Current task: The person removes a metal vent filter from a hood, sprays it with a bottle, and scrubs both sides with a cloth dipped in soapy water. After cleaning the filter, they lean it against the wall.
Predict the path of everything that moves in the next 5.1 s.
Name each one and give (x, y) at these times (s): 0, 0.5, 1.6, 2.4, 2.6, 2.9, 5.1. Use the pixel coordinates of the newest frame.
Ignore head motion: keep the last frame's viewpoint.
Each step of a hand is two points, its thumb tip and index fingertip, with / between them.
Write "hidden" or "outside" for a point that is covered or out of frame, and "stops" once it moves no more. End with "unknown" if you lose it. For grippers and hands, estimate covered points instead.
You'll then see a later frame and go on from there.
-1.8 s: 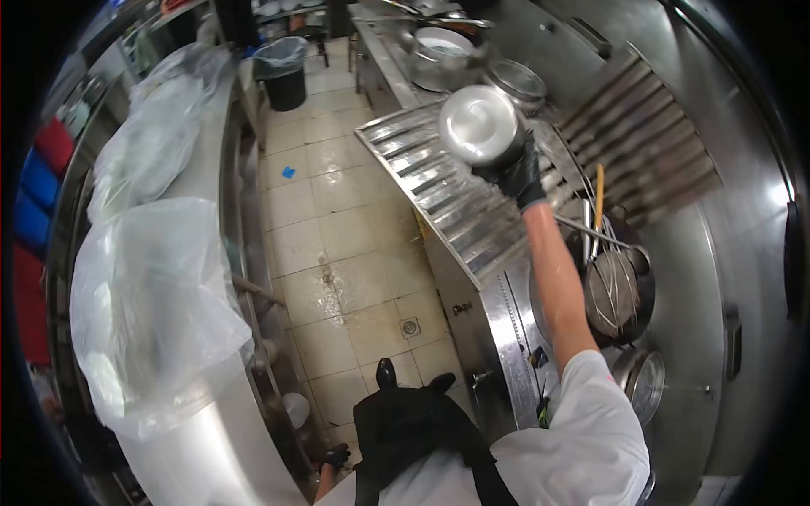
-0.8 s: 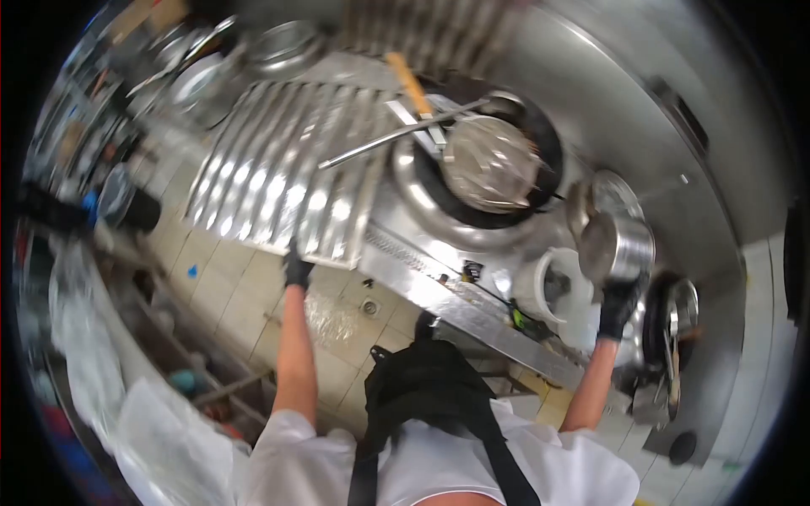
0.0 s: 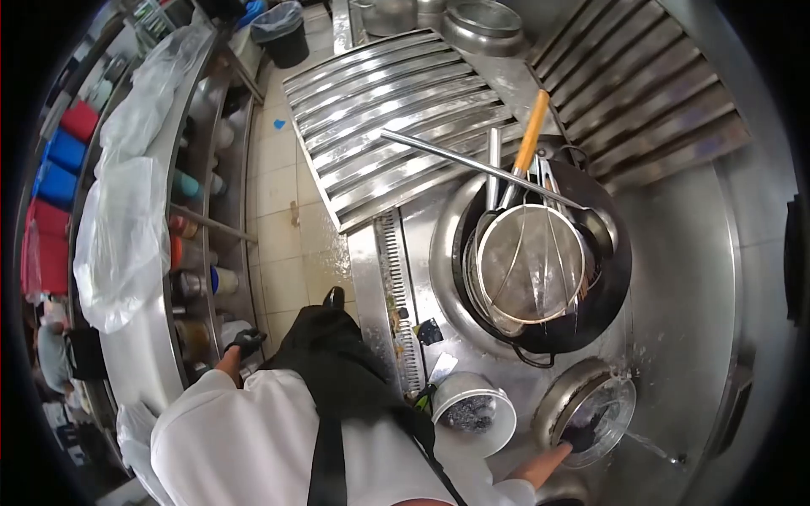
small steel water scoop pot: (595, 412) (563, 439) (286, 193) (299, 180) (335, 279) (391, 354) (593, 420)
slatted steel vent filter: (395, 124) (395, 124) (395, 124) (395, 124) (393, 117) (374, 124) outside
left hand: (264, 337)/(261, 339) (265, 305)/(261, 300) (227, 330)/(231, 333) (275, 189)/(295, 199) (318, 159)/(329, 163) (293, 165)/(301, 163) outside
right hand: (596, 421)/(600, 428) (571, 460)/(577, 458) (298, 184)/(306, 188) (327, 207)/(322, 192) (347, 317)/(347, 299) (393, 395)/(404, 380) (592, 448)/(594, 445)

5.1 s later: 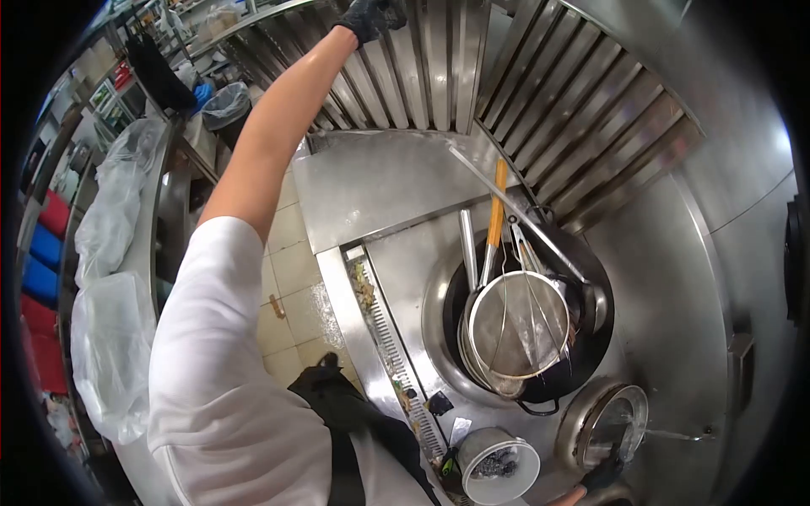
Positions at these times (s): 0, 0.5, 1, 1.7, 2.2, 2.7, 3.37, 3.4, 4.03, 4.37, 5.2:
small steel water scoop pot: (610, 434) (535, 429) (428, 137) outside outside (323, 8) (667, 443) (665, 431) (438, 340) hidden hidden
slatted steel vent filter: (373, 70) (361, 59) (349, 43) (325, 41) (330, 48) (334, 54) (386, 57) (378, 53) (348, 47) (349, 50) (278, 38)
left hand: outside outside (282, 1)/outside (272, 5)/(271, 3) unknown
right hand: (616, 457)/(617, 453) (577, 475)/(582, 468) (549, 201)/(557, 198) outside unknown

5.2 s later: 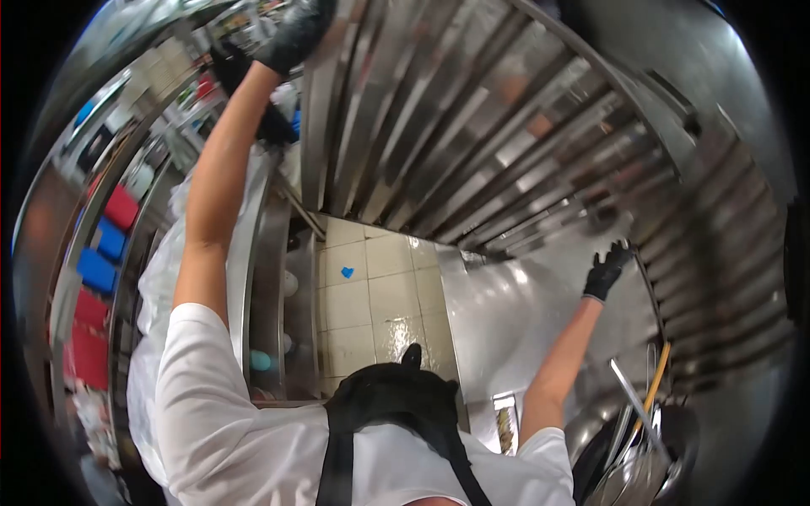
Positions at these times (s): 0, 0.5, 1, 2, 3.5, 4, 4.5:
slatted steel vent filter: (468, 126) (369, 169) (249, 178) (334, 311) (308, 345) stops
left hand: (315, 5)/outside (163, 174)/(143, 142) (99, 265)/(69, 254) (235, 348)/(241, 349) (273, 385)/(269, 395) (297, 345)/(294, 350) (348, 192)/(345, 183)
right hand: (631, 253)/(624, 240) (573, 160)/(583, 149) (446, 73)/(435, 60) (354, 214)/(351, 220) (323, 278)/(322, 276) (375, 237)/(382, 233) (474, 229)/(488, 229)

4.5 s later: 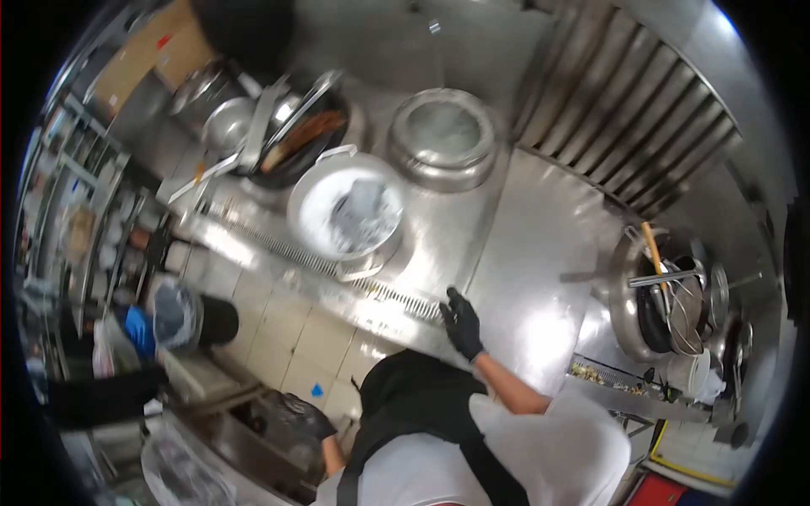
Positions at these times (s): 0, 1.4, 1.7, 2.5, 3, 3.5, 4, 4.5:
slatted steel vent filter: (626, 111) (610, 119) (560, 140) (477, 232) (509, 369) (520, 328) (531, 318) (545, 317)
left hand: (293, 403)/(278, 399) (547, 70)/(568, 60) (491, 134)/(526, 134) (366, 337)/(375, 321) (412, 354)/(419, 354) (444, 312)/(431, 307) (467, 340)/(435, 325) (486, 355)/(449, 358)
right hand: (442, 310)/(450, 294) (474, 316)/(500, 312) (479, 329)/(494, 325) (469, 424)/(456, 414) (447, 493)/(446, 488) (438, 418)/(441, 416) (511, 458)/(511, 456) (573, 476)/(576, 473)

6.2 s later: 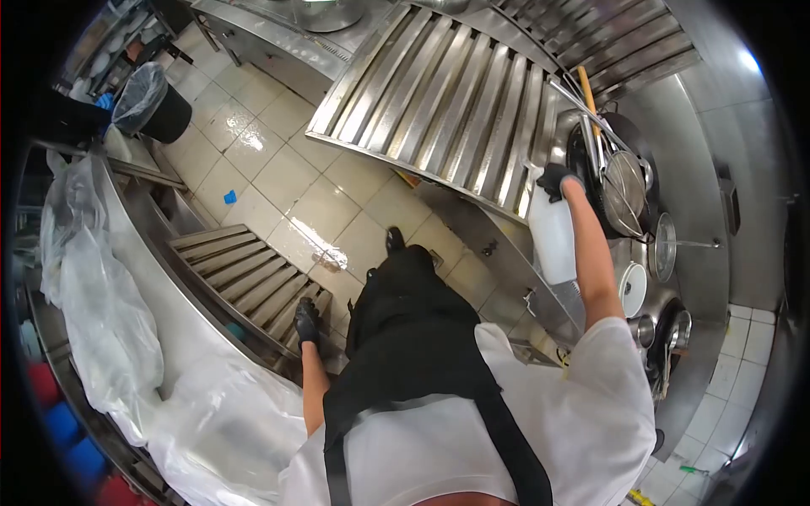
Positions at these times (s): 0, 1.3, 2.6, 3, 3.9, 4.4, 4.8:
translucent white plastic jug: (553, 233) (261, 9) outside stops
grey cloth with scouring pad: outside outside outside outside outside (400, 10) (403, 37)
left hand: (307, 300)/(311, 298) (164, 123)/(167, 127) (216, 17)/(219, 18) outside unknown
right hand: (538, 180)/(546, 188) outside outside outside unknown

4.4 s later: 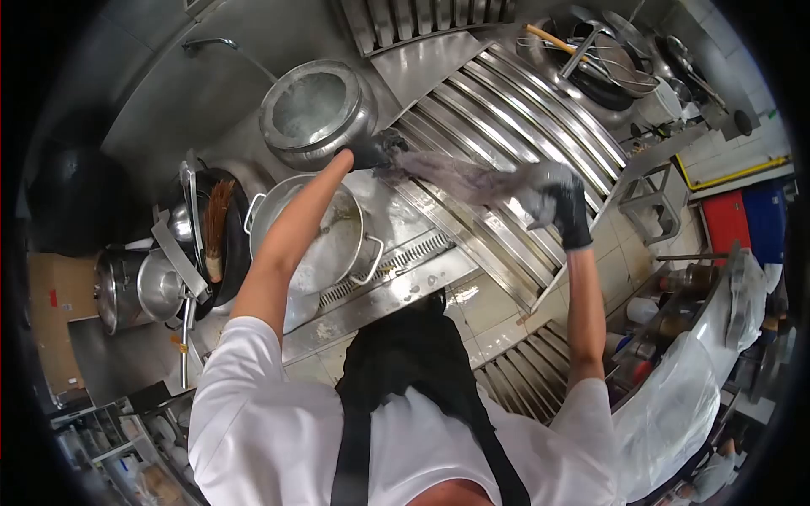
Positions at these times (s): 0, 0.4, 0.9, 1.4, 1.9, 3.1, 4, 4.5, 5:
slatted steel vent filter: (500, 164) (498, 168) (507, 172) (516, 191) (525, 196) (519, 215) (519, 217) (521, 209) (522, 206)
grey cloth with scouring pad: (487, 183) (436, 173) (420, 154) (484, 224) (465, 221) (573, 257) (582, 265) (533, 236) (467, 207)
left hand: (393, 154)/(403, 141) (390, 146)/(387, 151) (375, 144)/(388, 139) (419, 180)/(419, 181) (430, 199)/(426, 200) (429, 201)/(421, 200) (428, 193)/(417, 189) stops
right hand: (548, 187)/(542, 175) (463, 214)/(469, 194) (405, 186)/(409, 169) (539, 269)/(557, 248) (440, 227)/(429, 204) (542, 277)/(545, 257) (597, 282)/(611, 261) (525, 264)/(533, 236) (478, 225)/(484, 202)

